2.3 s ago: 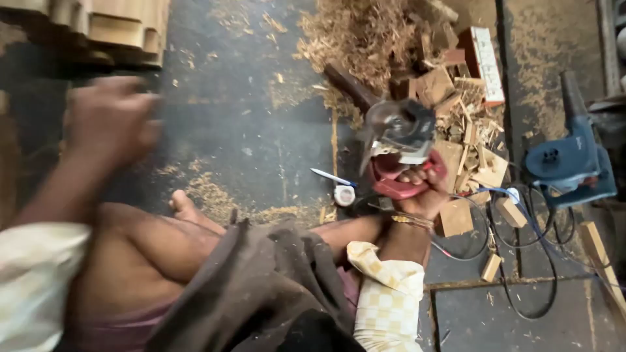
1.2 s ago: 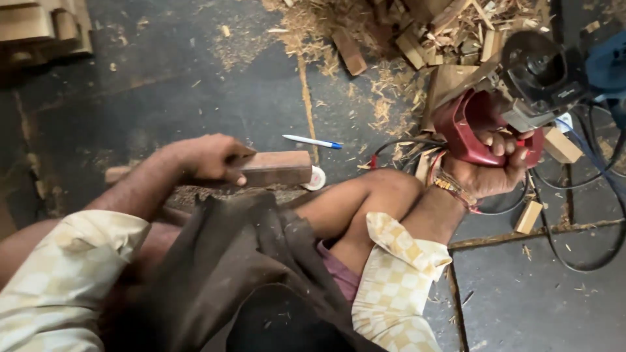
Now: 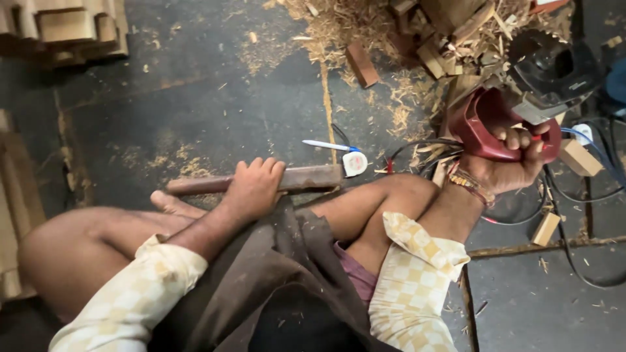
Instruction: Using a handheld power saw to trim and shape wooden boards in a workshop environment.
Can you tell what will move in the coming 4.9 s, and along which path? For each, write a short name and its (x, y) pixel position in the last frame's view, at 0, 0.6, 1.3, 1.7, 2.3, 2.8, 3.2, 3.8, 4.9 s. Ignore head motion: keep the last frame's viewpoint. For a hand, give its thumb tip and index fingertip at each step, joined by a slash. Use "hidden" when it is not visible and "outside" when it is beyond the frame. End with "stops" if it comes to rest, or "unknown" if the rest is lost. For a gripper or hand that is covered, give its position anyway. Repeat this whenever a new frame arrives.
red handheld power saw: (523, 100) (507, 98) (516, 99) (506, 102) (511, 113) (379, 89) (353, 102) (368, 96) (372, 89)
dark wooden club mallet: (259, 181) (297, 186) (296, 204) stops
white and blue pen: (330, 146) (330, 146) (324, 152) (356, 124) (381, 133) (381, 133) hidden hidden hidden
left hand: (281, 191)/(280, 165) (323, 197)/(316, 165) (301, 161)/(298, 147) (337, 137)/(337, 135) (285, 177)/(299, 158) (71, 107)/(63, 95) (62, 57)/(82, 63) (73, 49)/(88, 55) (105, 59)/(115, 65)
right hand: (540, 143)/(544, 130) (531, 136)/(536, 123) (543, 133)/(545, 121) (540, 139)/(544, 133) (573, 141)/(570, 130) (417, 114)/(411, 102) (397, 122)/(382, 108) (415, 95)/(401, 89) (422, 82)/(410, 74)

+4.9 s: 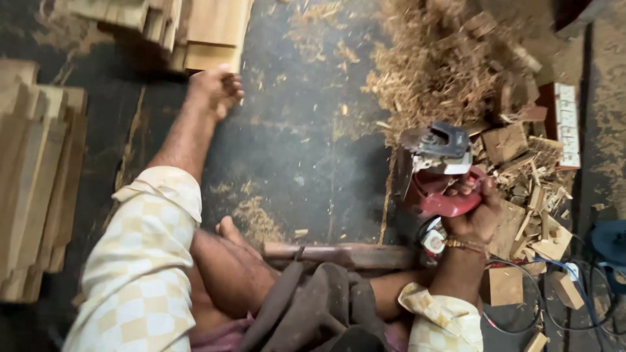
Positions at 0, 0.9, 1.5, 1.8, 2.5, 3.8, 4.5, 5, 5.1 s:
red handheld power saw: (442, 171) (440, 162) (425, 159) (400, 155) (387, 150) (446, 190) (401, 167) (383, 152) (379, 149)
light wooden board with tenons: (217, 31) (289, 125) (281, 126) (280, 128) (279, 128) (227, 97) (270, 125) stops
left hand: (227, 67)/(232, 74) (292, 145)/(292, 109) (287, 133)/(291, 117) (286, 139)/(287, 120) (283, 132)/(289, 122) (264, 115)/(245, 107) (288, 136)/(282, 112) (292, 136)/(286, 117) (292, 138)/(286, 119)
right hand: (488, 180)/(478, 171) (490, 171)/(476, 164) (454, 174)/(450, 163) (409, 168)/(422, 138) (395, 159)/(401, 150) (455, 208)/(479, 180) (411, 187)/(428, 165) (387, 166)/(392, 156) (386, 162)/(392, 150)

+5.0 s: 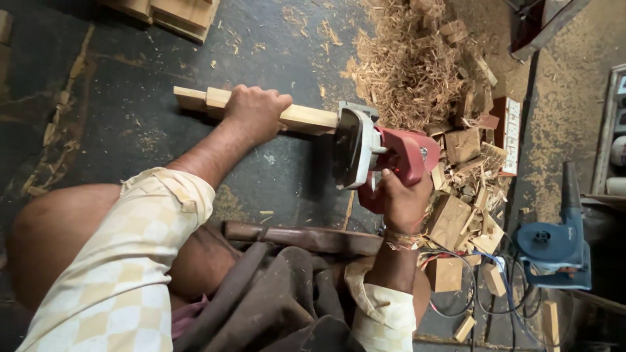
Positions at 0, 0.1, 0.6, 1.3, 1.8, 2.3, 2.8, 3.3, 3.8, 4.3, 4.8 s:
red handheld power saw: (381, 154) (380, 152) (380, 141) (389, 179) (431, 179) (427, 177) (419, 180) (430, 190) (424, 188) (408, 175) (383, 169)
light wooden board with tenons: (266, 110) (265, 109) (266, 107) (254, 115) (202, 100) outside outside hidden hidden hidden hidden
light wooden board with tenons: (184, 12) (184, 12) (184, 12) (184, 12) (184, 12) (184, 12) outside outside (257, 102) (277, 136) (267, 135)
left hand: (285, 126)/(281, 106) (285, 129)/(280, 107) (284, 128)/(280, 104) (276, 124)/(269, 98) (216, 125)/(221, 72) outside (225, 66)/(209, 39) (217, 55)/(211, 52) (249, 134)/(228, 77) (265, 130)/(274, 117) (266, 129)/(270, 126)
right hand: (385, 169)/(390, 160) (385, 166)/(393, 154) (383, 154)/(392, 141) (404, 198)/(415, 160) (445, 200)/(457, 175) (440, 197)/(447, 177) (439, 194)/(443, 181) (445, 200)/(452, 185) (441, 200)/(450, 184) (418, 192)/(430, 170) (390, 181)/(396, 169)

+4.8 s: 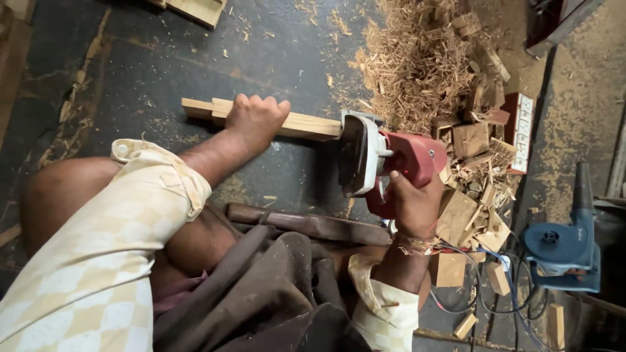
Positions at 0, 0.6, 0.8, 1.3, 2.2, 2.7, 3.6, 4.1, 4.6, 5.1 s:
red handheld power saw: (386, 159) (386, 153) (384, 149) (384, 140) (443, 181) (396, 155) (379, 134) (377, 119) (388, 147) (457, 170)
light wooden board with tenons: (271, 120) (269, 119) (269, 117) (268, 115) (263, 85) (268, 97) (253, 93) (251, 92) (264, 91) (295, 98)
left hand: (271, 116)/(275, 113) (268, 119)/(275, 112) (267, 119)/(275, 112) (268, 114)/(273, 110) (275, 82)/(224, 71) (283, 117)/(276, 90) (284, 114)/(276, 91) (285, 115)/(275, 91) (287, 114)/(276, 92) (283, 107)/(280, 97)
right hand: (393, 171)/(400, 160) (389, 164)/(396, 156) (387, 159)/(397, 152) (382, 150)/(391, 134) (451, 197)/(472, 176) (403, 173)/(415, 156) (384, 146)/(390, 137) (382, 131)/(391, 117) (406, 161)/(415, 132) (472, 179)/(476, 172)

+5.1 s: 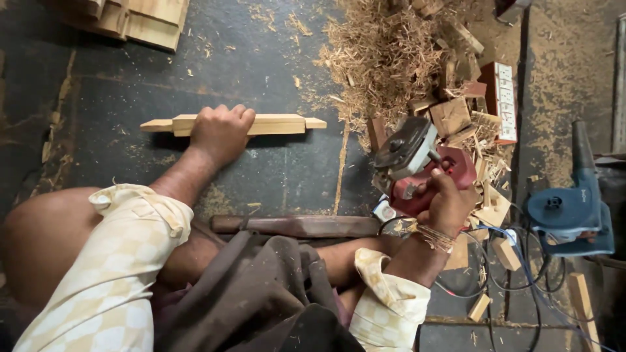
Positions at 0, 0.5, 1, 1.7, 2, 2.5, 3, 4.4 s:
red handheld power saw: (423, 164) (410, 165) (407, 163) (400, 158) (403, 160) (402, 167) (383, 157) (352, 121)
light wooden board with tenons: (235, 124) outside outside hidden hidden hidden hidden hidden
light wooden board with tenons: (156, 20) (156, 20) (156, 20) outside (160, 12) (235, 92) (234, 124) (227, 128)
left hand: (248, 131)/(243, 122) (1, 91)/outside outside (188, 53)/(154, 27) (170, 64)/(169, 64) (140, 142)/(140, 118) (230, 133)/(227, 108) (230, 134)/(232, 116)
right hand: (437, 171)/(441, 163) (429, 168)/(430, 165) (425, 167)/(429, 161) (421, 162)/(421, 155) (420, 163)/(422, 155) (419, 170)/(424, 154) (395, 173)/(410, 144) (358, 129)/(365, 117)

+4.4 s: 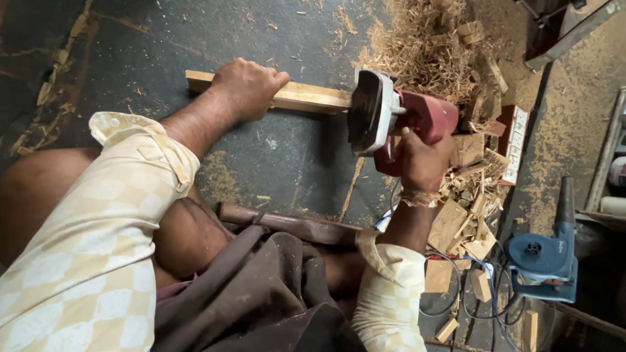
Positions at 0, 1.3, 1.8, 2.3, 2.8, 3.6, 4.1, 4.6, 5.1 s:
red handheld power saw: (399, 119) (404, 107) (415, 182) (442, 183) (428, 177) (385, 137) (381, 125) (381, 108) (382, 157)
light wooden board with tenons: (277, 94) (283, 90) (291, 61) (277, 86) (269, 80) (255, 80) stops
left hand: (268, 101)/(274, 82) (272, 93)/(277, 80) (265, 74)/(277, 42) (262, 83)/(295, 75) (281, 112)/(271, 88) (266, 91)/(279, 78) stops
right hand: (404, 128)/(413, 118) (411, 113)/(419, 104) (425, 195)/(445, 166) (453, 198)/(461, 188) (439, 196)/(451, 182) (389, 153)/(396, 144) (387, 138)/(402, 127) (387, 115)/(398, 103) (398, 176)/(410, 148)

